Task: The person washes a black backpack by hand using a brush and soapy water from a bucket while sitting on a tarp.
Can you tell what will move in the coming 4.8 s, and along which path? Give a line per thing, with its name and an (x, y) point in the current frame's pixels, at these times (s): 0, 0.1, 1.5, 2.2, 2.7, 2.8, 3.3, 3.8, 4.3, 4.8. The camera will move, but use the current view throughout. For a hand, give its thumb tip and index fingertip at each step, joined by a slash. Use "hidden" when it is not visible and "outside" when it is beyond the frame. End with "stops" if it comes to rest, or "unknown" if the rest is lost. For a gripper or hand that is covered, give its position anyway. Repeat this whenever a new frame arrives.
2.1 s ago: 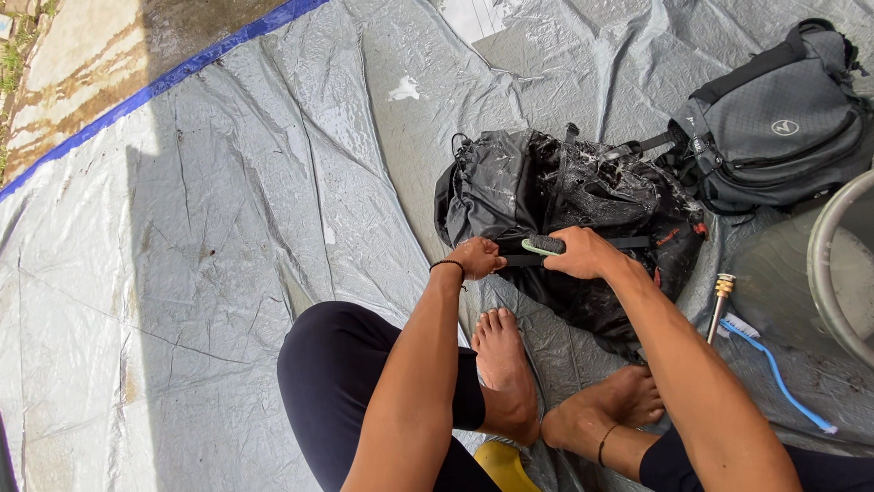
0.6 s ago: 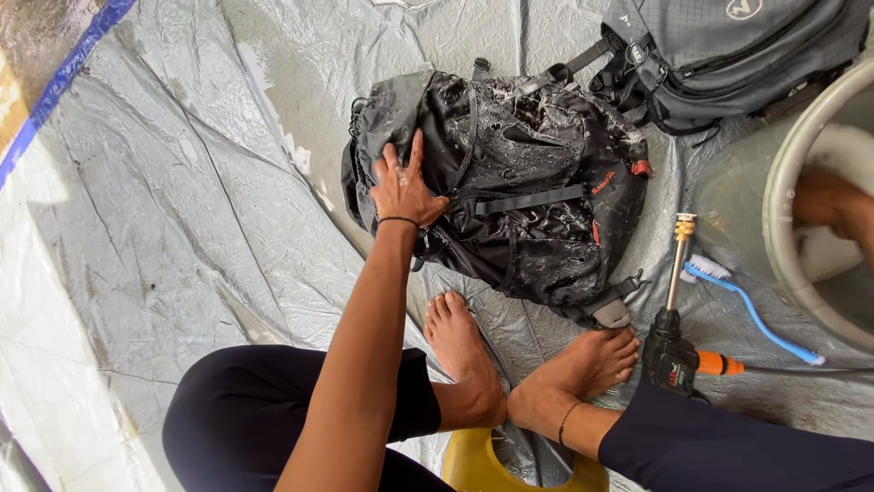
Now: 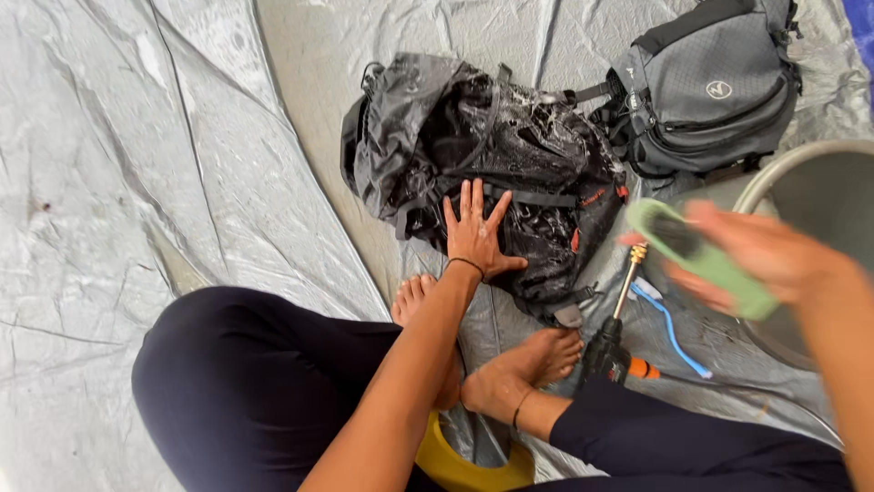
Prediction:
black backpack: (489, 178) (488, 177) (480, 158) (485, 167) (494, 174) (502, 182) (538, 205) (519, 189) stops
green scrub brush: (699, 257) (636, 246) (548, 237) (810, 177) (740, 260) (751, 257) (788, 249) (486, 247) (531, 174) (522, 292)
left hand: (527, 274)/(508, 196) (527, 272)/(504, 197) (500, 245)/(492, 190) (502, 223)/(487, 187) (500, 246)/(474, 249) (511, 254)/(490, 246) (524, 285)/(491, 277) (484, 271)/(479, 278) (486, 268)/(478, 266) (479, 259)/(473, 258)
right hand: (688, 208)/(628, 248) (622, 225)/(589, 245) (538, 268)/(562, 278) (770, 215)/(773, 224) (720, 242)/(717, 239) (709, 214)/(713, 222) (793, 211)/(749, 245) (502, 258)/(518, 248) (522, 211)/(551, 195) (539, 294)/(561, 281)

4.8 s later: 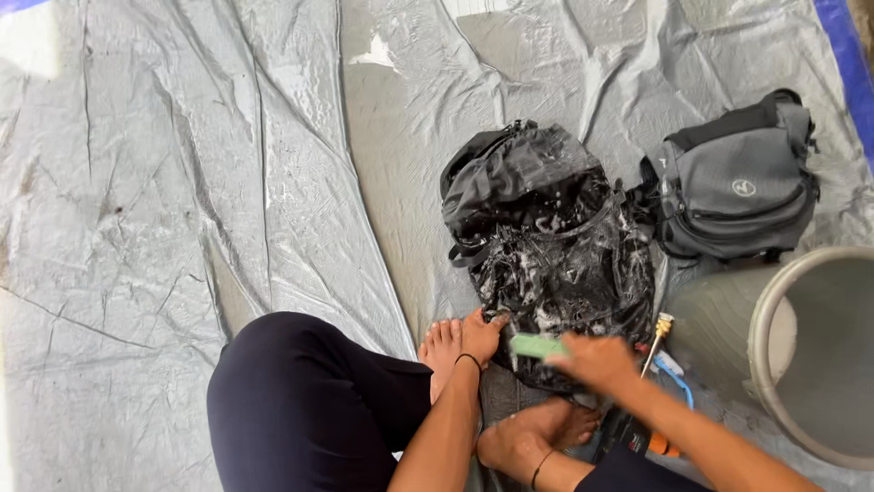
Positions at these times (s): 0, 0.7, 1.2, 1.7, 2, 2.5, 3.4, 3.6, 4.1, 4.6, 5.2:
black backpack: (549, 250) (540, 243) (545, 243) (543, 234) (549, 253) (549, 252) (550, 235) (550, 252) (544, 237) (554, 232) (546, 234)
green scrub brush: (541, 347) (539, 327) (576, 243) (536, 219) (502, 254) (537, 210) (496, 202) (517, 242) (577, 186) (591, 178) (611, 198)
left hand: (503, 311)/(497, 309) (498, 309)/(490, 319) (500, 316)/(483, 312) (511, 298)/(507, 264) (512, 311)/(508, 275) (513, 304)/(521, 260) (511, 298)/(524, 263) (509, 305)/(525, 263) (507, 308)/(524, 265) (508, 306)/(527, 266) (503, 301)/(517, 259)
right hand: (558, 351)/(580, 341) (549, 349)/(571, 336) (571, 271)/(587, 291) (540, 251)/(569, 248) (524, 258)/(547, 265) (529, 220)/(559, 233) (502, 237)/(531, 239) (530, 254)/(559, 253) (570, 219)/(599, 219) (569, 218)/(588, 235) (593, 233)/(619, 245)

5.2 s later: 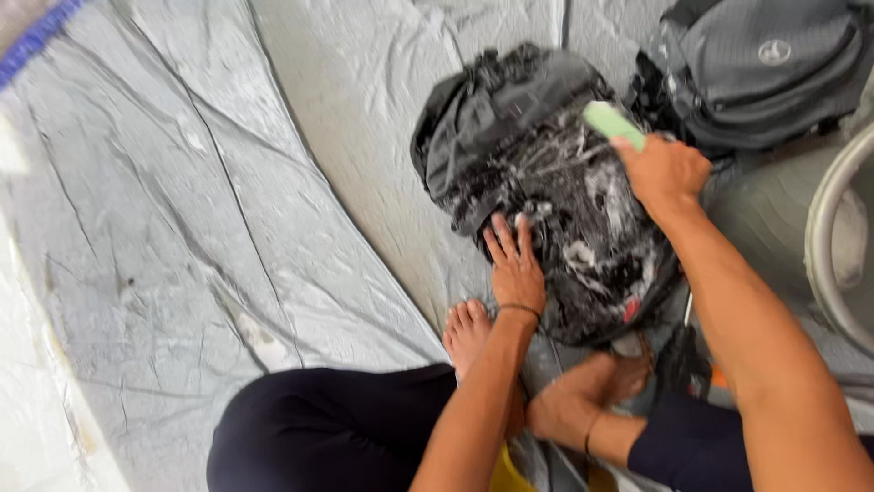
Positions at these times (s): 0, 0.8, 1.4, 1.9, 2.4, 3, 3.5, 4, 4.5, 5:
black backpack: (549, 189) (553, 196) (561, 194) (557, 188) (554, 195) (554, 185) (564, 196) (547, 214) (559, 209) (554, 187)
green scrub brush: (616, 126) (613, 162) (530, 265) (503, 183) (516, 246) (489, 187) (556, 276) (638, 206) (556, 236) (495, 262)
left hand: (519, 273)/(523, 224) (523, 273)/(511, 227) (593, 332)/(579, 295) (590, 328)/(580, 290) (593, 335)/(584, 295) (588, 331)/(582, 288) (582, 340)/(583, 294) (565, 325)/(563, 286) (567, 292)/(561, 252) (577, 303)/(568, 270)
right hand: (603, 172)/(638, 177) (600, 197)/(631, 217) (544, 282)/(574, 263) (506, 226)/(545, 218) (534, 263)/(570, 250) (496, 220)/(536, 220) (564, 283)/(604, 279) (625, 233)/(664, 252) (569, 262)/(583, 240) (496, 288)/(513, 254)

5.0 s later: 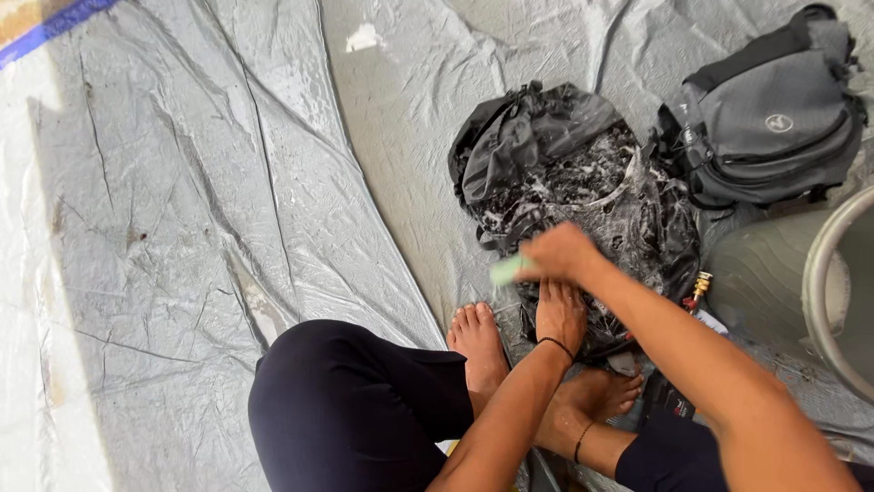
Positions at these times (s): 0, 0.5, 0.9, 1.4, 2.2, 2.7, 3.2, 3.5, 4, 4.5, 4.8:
black backpack: (574, 212) (573, 217) (575, 217) (575, 221) (565, 225) (576, 207) (576, 218) (574, 222) (580, 229) (578, 237) (542, 233)
green scrub brush: (512, 269) (557, 191) (559, 214) (567, 282) (622, 207) (583, 162) (649, 183) (625, 232) (665, 282) (590, 299) (678, 230)
left hand: (580, 321)/(575, 290) (585, 324)/(572, 288) (582, 327)/(574, 290) (601, 375)/(597, 331) (566, 326)/(564, 281) (577, 326)/(570, 282) (577, 325)/(572, 283) (577, 334)/(570, 285) (565, 342)/(573, 289) (528, 245)/(501, 250) (481, 270)/(467, 276)
right hand: (511, 293)/(529, 265) (540, 213)/(579, 222) (560, 222)/(588, 239) (575, 303)/(603, 295) (602, 228)/(625, 250) (566, 189)/(595, 204) (634, 191)/(656, 223) (608, 262)/(643, 274) (636, 296)/(649, 327) (581, 322)/(600, 338) (658, 265)/(645, 289)

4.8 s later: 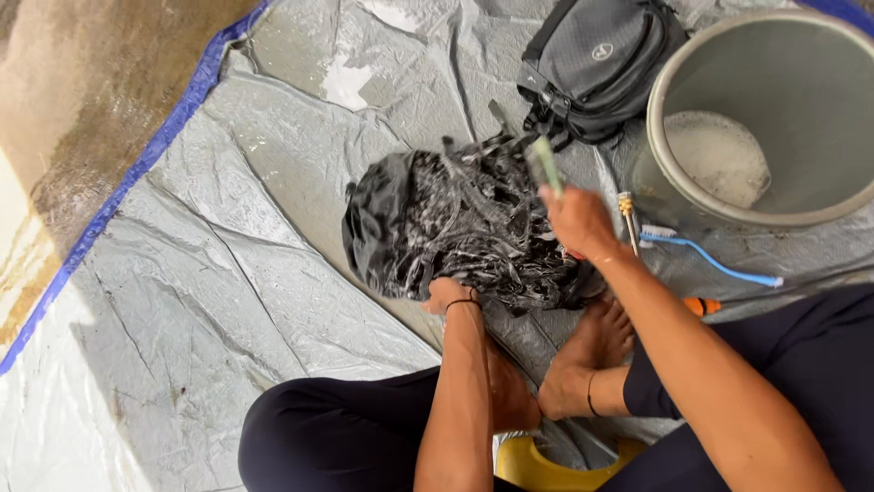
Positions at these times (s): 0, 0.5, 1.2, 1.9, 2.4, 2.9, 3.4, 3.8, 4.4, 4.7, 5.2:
black backpack: (471, 225) (493, 226) (476, 222) (459, 229) (458, 228) (458, 224) (459, 221) (457, 226) (462, 226) (458, 228) (458, 232)
green scrub brush: (546, 167) (714, 180) (708, 159) (526, 267) (580, 232) (525, 254) (538, 289) (590, 230) (576, 212) (502, 252) (526, 206)
left hand: (436, 280)/(434, 292) (486, 292)/(502, 313) (546, 275)/(515, 227) (501, 262)/(496, 229) (505, 261)/(493, 227) (499, 273)/(462, 245) (508, 270)/(463, 241) (491, 266)/(477, 230) (504, 281)/(492, 246) (505, 282)/(492, 251) (510, 285)/(498, 251)
right hand: (546, 201)/(555, 225) (685, 164)/(690, 182) (675, 146)/(658, 158) (539, 279)/(567, 275) (567, 264)/(596, 263) (522, 277)/(551, 281) (538, 310)/(570, 305) (586, 262)/(621, 268) (564, 233)/(595, 251) (508, 266)/(535, 276) (517, 226)/(550, 240)

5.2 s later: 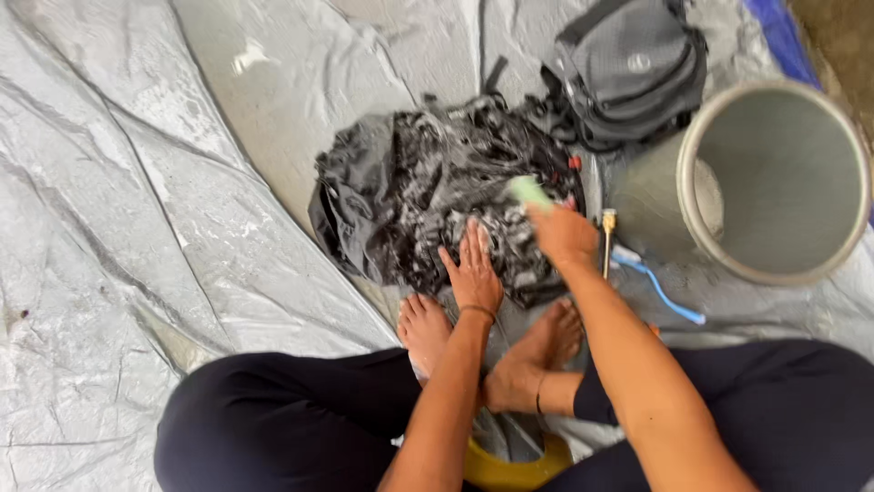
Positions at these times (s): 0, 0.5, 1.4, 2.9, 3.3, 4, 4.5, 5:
black backpack: (448, 201) (457, 192) (453, 212) (449, 192) (454, 192) (463, 188) (456, 198) (458, 199)
green scrub brush: (533, 195) (522, 166) (406, 251) (517, 191) (472, 190) (425, 136) (421, 248) (446, 204)
left hand: (488, 271)/(486, 233) (499, 268)/(490, 233) (504, 264)/(487, 231) (469, 265)/(430, 220) (469, 264)/(433, 232) (468, 263)/(435, 234) (510, 292)/(500, 259) (511, 290)/(507, 259)
right hand: (520, 214)/(543, 237) (510, 200)/(534, 214) (412, 254)/(447, 253) (510, 232)/(534, 247) (481, 224)/(505, 233) (425, 162)/(457, 178) (423, 251)/(461, 249) (450, 228)/(483, 222)

